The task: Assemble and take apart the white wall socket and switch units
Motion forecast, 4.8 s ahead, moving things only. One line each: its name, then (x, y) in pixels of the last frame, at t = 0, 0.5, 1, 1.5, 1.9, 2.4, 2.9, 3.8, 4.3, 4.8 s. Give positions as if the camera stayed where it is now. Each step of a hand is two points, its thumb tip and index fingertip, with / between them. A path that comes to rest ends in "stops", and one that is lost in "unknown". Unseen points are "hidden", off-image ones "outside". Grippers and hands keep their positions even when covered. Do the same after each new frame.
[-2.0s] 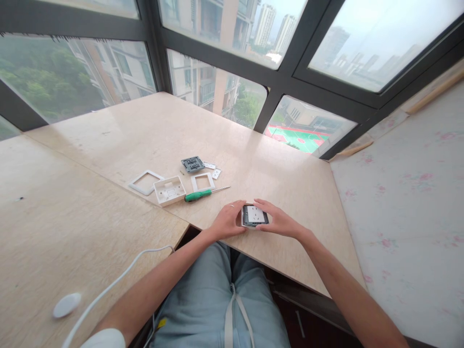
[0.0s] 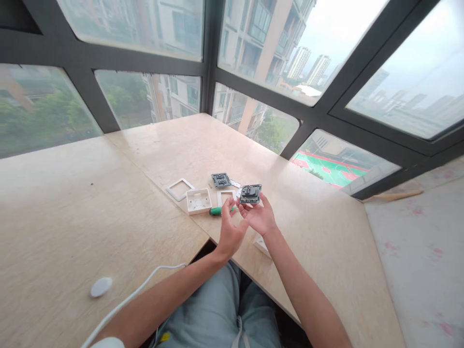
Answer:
grey socket module with white face: (251, 194) (236, 187) (235, 188) (232, 187) (227, 187) (225, 191) (228, 189) (221, 193) (220, 197) (221, 194)
left hand: (244, 218)/(231, 197) (227, 201)/(223, 182) (225, 199)/(224, 182) (228, 202)/(227, 185) (231, 196)/(214, 176) (229, 201)/(214, 175) (230, 201)/(216, 173) (225, 204)/(213, 176) (224, 206)/(212, 181) (224, 201)/(213, 180)
right hand: (259, 191)/(246, 195) (246, 186)/(229, 187) (241, 187)/(230, 186) (239, 185)/(230, 187) (234, 185)/(222, 183) (228, 196)/(222, 192) (225, 201)/(224, 193) (239, 194)/(241, 191) (234, 195)/(234, 192) (230, 196)/(230, 192)

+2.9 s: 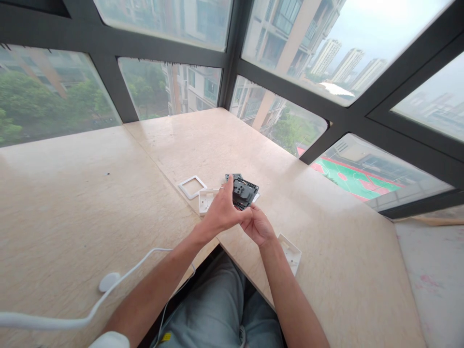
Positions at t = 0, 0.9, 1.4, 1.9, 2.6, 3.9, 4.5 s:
grey socket module with white face: (244, 193) (235, 196) (233, 200) (234, 196) (250, 202) (256, 180) (256, 180)
white plastic mounting box: (289, 255) (289, 255) (289, 255) (289, 255) (289, 255) (286, 258) (268, 239)
left hand: (247, 208)/(233, 175) (240, 210)/(229, 178) (238, 211)/(227, 182) (239, 206)/(228, 181) (243, 198)/(259, 208) (273, 263)/(270, 259) (262, 247)/(257, 238)
right hand: (241, 207)/(240, 198) (256, 199)/(258, 196) (249, 200)/(249, 197) (246, 202)/(245, 196) (247, 218)/(248, 190) (265, 201)/(266, 192) (270, 250)/(273, 229)

